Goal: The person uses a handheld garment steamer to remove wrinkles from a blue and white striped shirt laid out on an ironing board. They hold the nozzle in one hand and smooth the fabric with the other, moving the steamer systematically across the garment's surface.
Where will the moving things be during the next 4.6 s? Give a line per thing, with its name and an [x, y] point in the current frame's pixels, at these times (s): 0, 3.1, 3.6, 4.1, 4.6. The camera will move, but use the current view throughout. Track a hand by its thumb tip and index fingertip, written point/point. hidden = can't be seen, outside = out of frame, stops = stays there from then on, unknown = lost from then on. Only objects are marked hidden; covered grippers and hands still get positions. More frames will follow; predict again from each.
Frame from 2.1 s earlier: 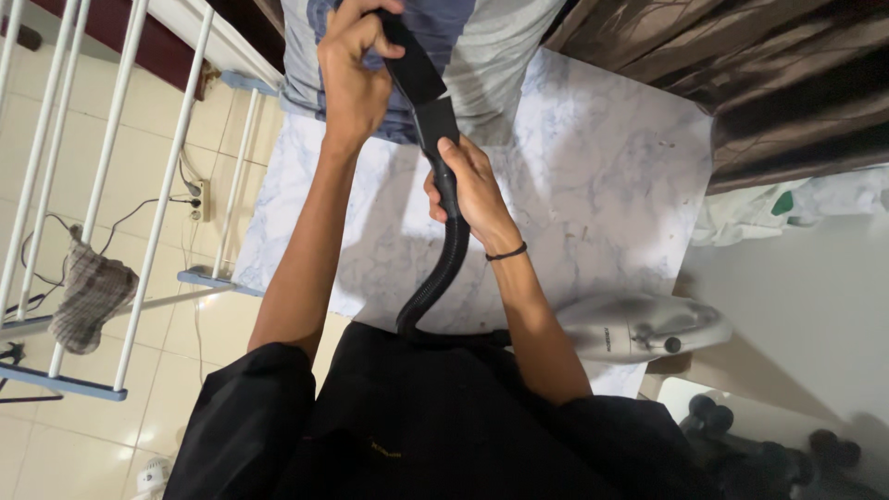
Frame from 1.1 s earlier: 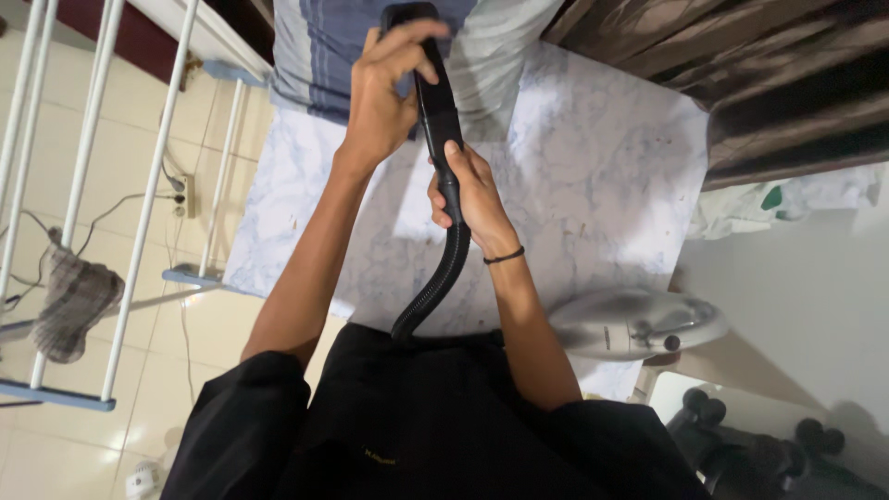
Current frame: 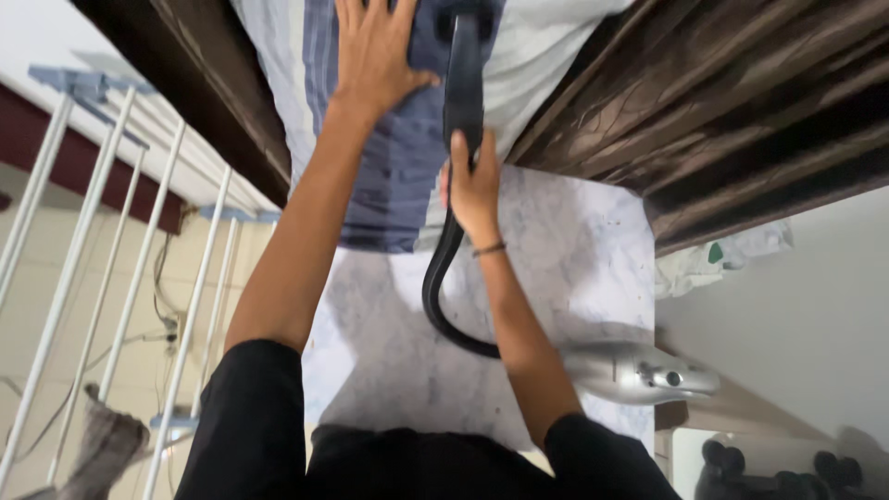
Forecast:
silver handheld appliance with black hose and nozzle: [463, 111] [492, 194] [473, 104] [448, 189] [417, 183]
blue and grey striped pillow: [410, 111] [410, 111] [410, 111] [410, 111] [397, 93]
right hand: [456, 135]/[457, 143] [488, 203]/[482, 206] [465, 130]/[463, 141] [439, 209]/[437, 219] [406, 203]/[410, 200]

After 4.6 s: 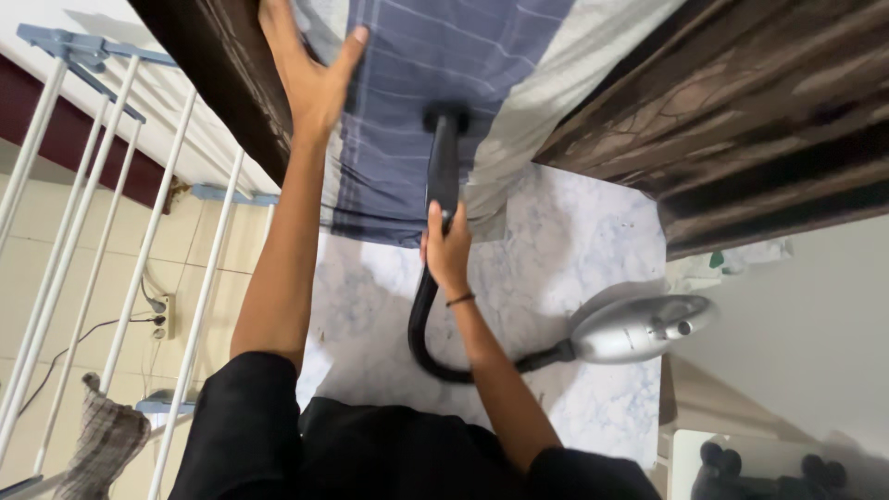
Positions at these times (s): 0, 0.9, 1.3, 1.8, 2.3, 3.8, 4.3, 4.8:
silver handheld appliance with black hose and nozzle: [443, 183] [383, 213] [432, 106] [398, 124] [388, 168] [424, 275] [430, 270] [381, 223]
blue and grey striped pillow: [424, 90] [449, 79] [483, 67] [464, 66] [442, 89] [337, 261] [336, 278] [341, 283]
left hand: [360, 34]/outside [336, 14]/outside [342, 20]/outside [333, 20]/outside [336, 43]/outside [300, 316]/[284, 300] [267, 309]/[208, 323] [383, 366]/[377, 344]
right hand: [432, 204]/[435, 201] [377, 225]/[381, 230] [418, 131]/[419, 139] [385, 145]/[391, 147] [380, 186]/[386, 189] [425, 294]/[421, 295] [424, 300]/[437, 253] [391, 247]/[356, 200]

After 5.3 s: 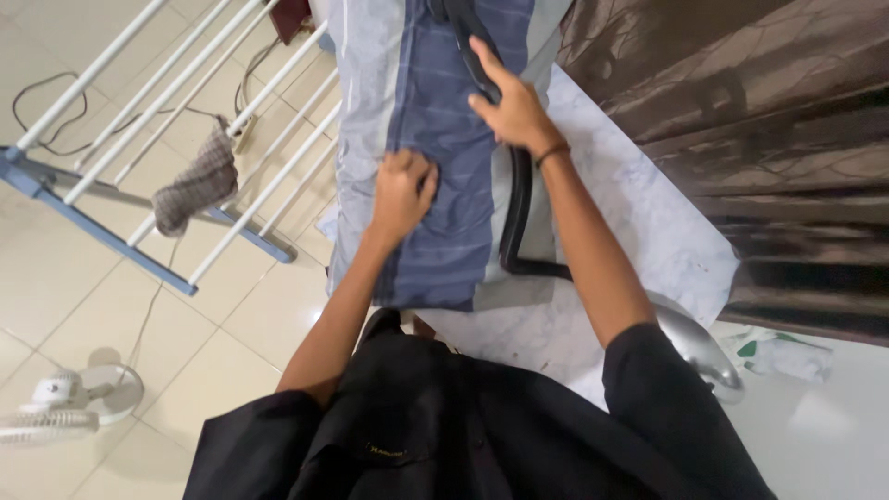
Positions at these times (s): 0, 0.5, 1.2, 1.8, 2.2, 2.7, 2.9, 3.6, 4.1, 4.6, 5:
silver handheld appliance with black hose and nozzle: [475, 53] [536, 91] [515, 97] [512, 95] [542, 102] [556, 119] [548, 117] [517, 129] [551, 141] [516, 168] [528, 165]
blue and grey striped pillow: [442, 146] [436, 121] [429, 129] [422, 147] [437, 146] [434, 153] [432, 147] [423, 145] [424, 145] [436, 131] [433, 133]
left hand: [433, 177]/[431, 173] [439, 123]/[410, 52] [432, 126]/[382, 46] [430, 122]/[377, 44] [436, 118]/[379, 44] [432, 117]/[378, 42] [431, 117]/[375, 43] [422, 119]/[413, 58] [420, 116]/[406, 51] [474, 195]/[476, 150] [465, 196]/[469, 189]
right hand: [475, 106]/[473, 36] [529, 143]/[533, 84] [518, 132]/[517, 77] [496, 134]/[518, 84] [526, 133]/[549, 79] [540, 127]/[547, 113] [532, 144]/[559, 91] [504, 164]/[523, 116] [538, 174]/[560, 128] [503, 200]/[520, 161] [512, 201]/[530, 157]

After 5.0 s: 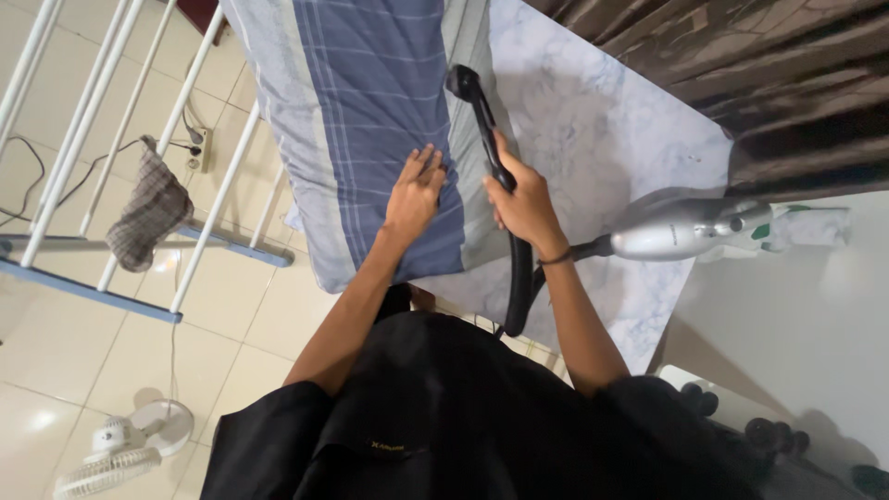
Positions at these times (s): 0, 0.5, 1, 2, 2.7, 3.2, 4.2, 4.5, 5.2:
silver handheld appliance with black hose and nozzle: [489, 139] [398, 66] [432, 130] [428, 41] [440, 37] [513, 6] [431, 5] [531, 15] [510, 32]
blue and grey striped pillow: [382, 125] [390, 126] [392, 120] [391, 96] [409, 85] [415, 95] [413, 89] [412, 89] [403, 96]
left hand: [436, 182]/[438, 173] [368, 124]/[361, 116] [386, 144]/[326, 76] [385, 138]/[409, 98] [391, 136]/[405, 102] [388, 137]/[401, 101] [393, 135]/[402, 101] [391, 135]/[399, 102] [461, 142]/[458, 116]
right hand: [484, 183]/[490, 129] [398, 99]/[396, 51] [429, 159]/[427, 118] [430, 83]/[429, 40] [447, 71]/[445, 29] [502, 38]/[506, 4] [444, 48]/[441, 5] [520, 39]/[526, 8] [508, 64]/[510, 34]

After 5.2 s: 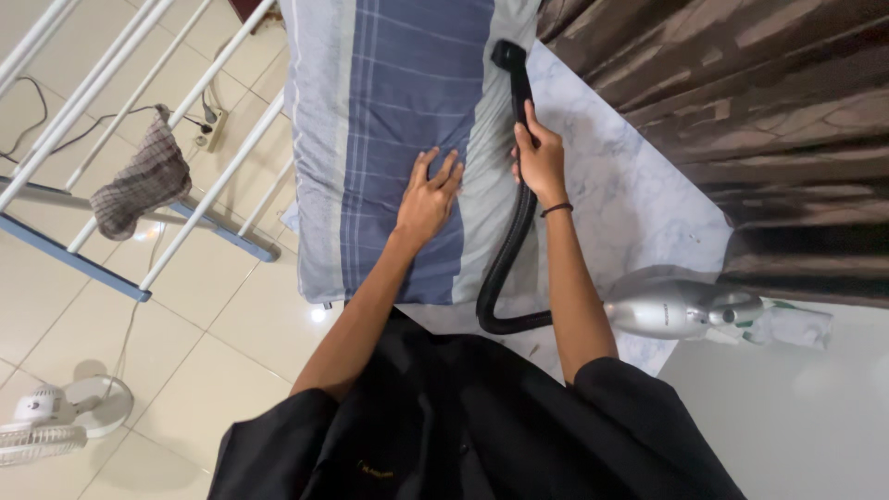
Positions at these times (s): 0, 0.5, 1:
silver handheld appliance with black hose and nozzle: [522, 100] [502, 119] [510, 99]
left hand: [458, 191]/[460, 167] [452, 207]/[471, 188] [451, 208]/[469, 186]
right hand: [515, 129]/[522, 102] [495, 142]/[504, 116] [502, 120]/[512, 96]

